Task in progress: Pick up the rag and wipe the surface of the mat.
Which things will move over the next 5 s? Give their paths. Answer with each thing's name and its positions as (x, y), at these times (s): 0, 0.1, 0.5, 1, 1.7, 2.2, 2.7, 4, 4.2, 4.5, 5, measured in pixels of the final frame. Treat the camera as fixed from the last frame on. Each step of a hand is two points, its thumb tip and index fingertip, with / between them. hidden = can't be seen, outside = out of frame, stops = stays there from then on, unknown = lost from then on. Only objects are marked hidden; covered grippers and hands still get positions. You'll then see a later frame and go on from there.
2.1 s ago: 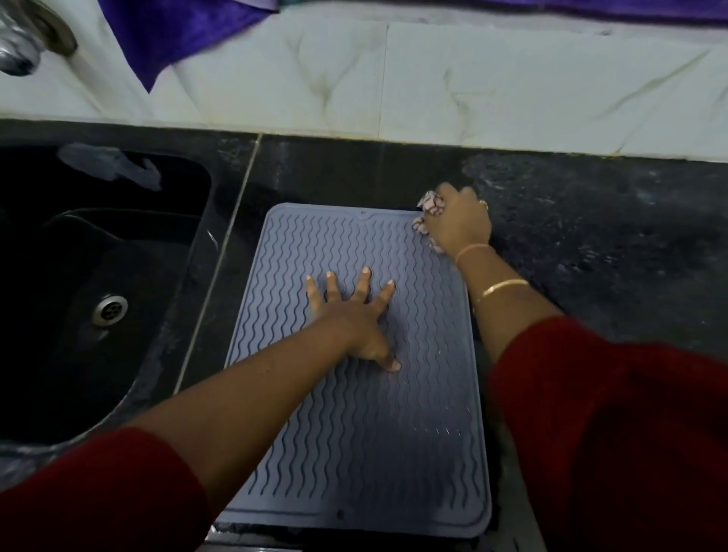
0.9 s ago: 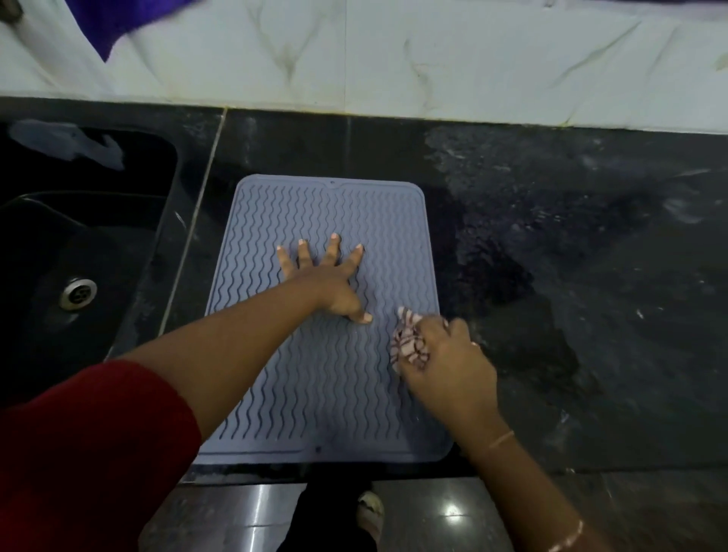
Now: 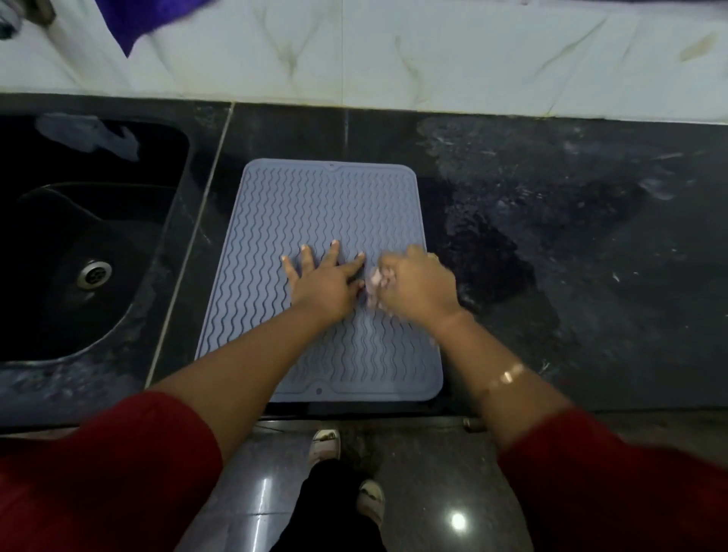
pink checked rag: (381, 285) (380, 252) (385, 350) (376, 247) (395, 240) (398, 246) (391, 171) (387, 241) (385, 357) (406, 251) (403, 353)
left hand: (363, 277)/(361, 248) (364, 290)/(360, 248) (363, 300)/(359, 248) (365, 301)/(357, 248) (366, 301)/(360, 246) (368, 304)/(354, 263) (363, 301)/(356, 257) (369, 301)/(361, 248) (368, 300)/(359, 247) (367, 300)/(359, 247) (372, 311)/(360, 247)
right hand: (378, 282)/(384, 272) (380, 251)/(384, 233) (374, 362)/(370, 336) (380, 252)/(380, 236) (394, 237)/(401, 223) (391, 244)/(410, 238) (393, 164)/(406, 154) (385, 249)/(389, 241) (377, 365)/(378, 339) (406, 255)/(413, 241) (402, 381)/(413, 351)

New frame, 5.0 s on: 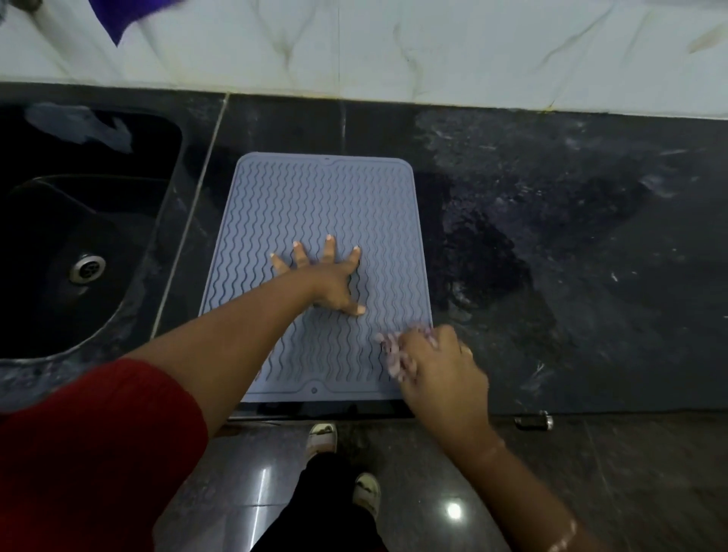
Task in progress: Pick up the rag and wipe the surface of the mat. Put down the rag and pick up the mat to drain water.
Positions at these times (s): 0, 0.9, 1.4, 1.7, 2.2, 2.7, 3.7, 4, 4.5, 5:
pink checked rag: (397, 353) (392, 235) (407, 383) (435, 344) (339, 292) (300, 256) (451, 229) (479, 199) (467, 260) (486, 263)
left hand: (366, 310)/(355, 244) (370, 307)/(355, 243) (369, 302)/(353, 252) (349, 303)/(337, 283) (353, 281)/(332, 272) (248, 266)/(255, 265) (452, 201)/(396, 167) (496, 210)/(470, 169) (464, 270)/(461, 232) (377, 239)/(363, 208)
right hand: (396, 381)/(406, 352) (392, 247)/(395, 227) (413, 411)/(399, 378) (424, 357)/(424, 334) (337, 318)/(347, 251) (334, 243)/(330, 218) (463, 242)/(485, 220) (548, 216)/(544, 187) (481, 268)/(474, 232) (423, 247)/(418, 204)

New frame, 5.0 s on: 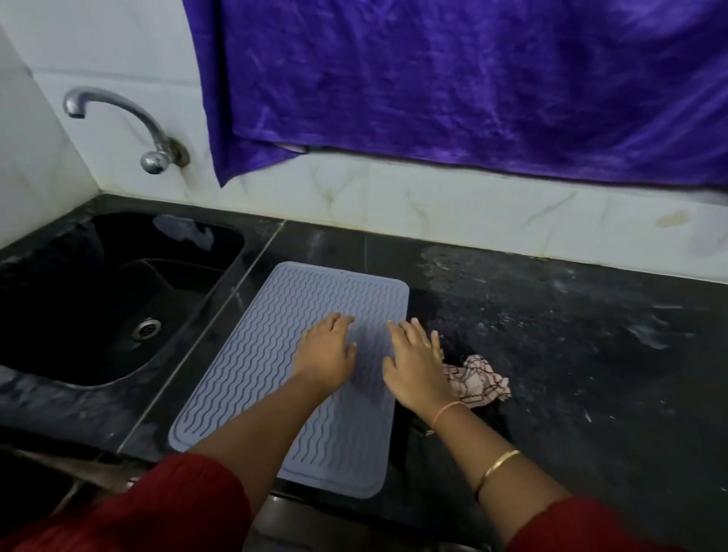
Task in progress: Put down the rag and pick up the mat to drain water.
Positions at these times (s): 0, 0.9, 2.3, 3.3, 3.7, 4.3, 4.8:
grey silicone drying mat: (315, 361) (315, 361) (304, 331) (348, 139) (345, 145) (339, 151) (338, 124)
left hand: (354, 339)/(349, 312) (233, 406)/(237, 396) (234, 353)/(229, 345) (243, 65)/(258, 67) (235, 45)/(255, 47) (233, 37)/(245, 46) outside
right hand: (388, 351)/(391, 315) (272, 411)/(286, 391) (338, 397)/(337, 385) (393, 52)/(382, 47) (403, 44)/(393, 36) (394, 63)/(384, 57) (399, 5)/outside

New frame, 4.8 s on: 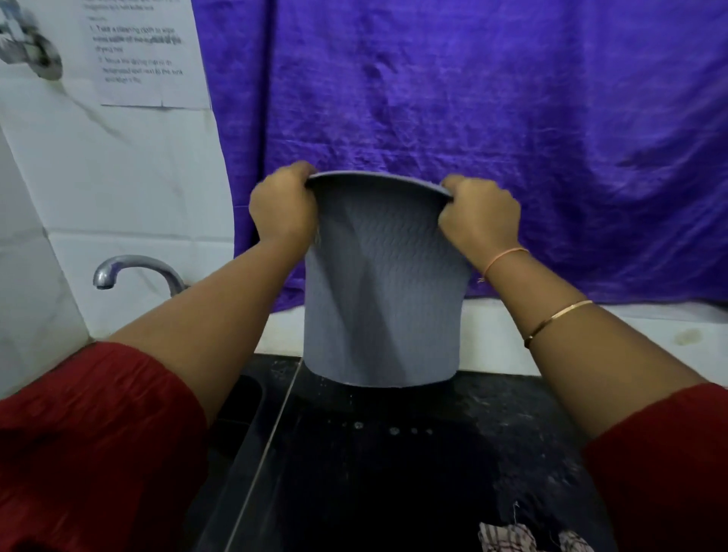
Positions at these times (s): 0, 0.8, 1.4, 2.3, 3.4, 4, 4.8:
grey silicone drying mat: (383, 282) (377, 297) (378, 300) (380, 295) (373, 475) (355, 546) outside
left hand: (291, 181)/(307, 169) (309, 213)/(315, 211) (304, 202)/(304, 206) (306, 184)/(312, 189) (277, 550)/(305, 535) outside outside
right hand: (463, 204)/(454, 194) (453, 231)/(440, 228) (455, 215)/(440, 215) (444, 188)/(446, 187) outside outside outside

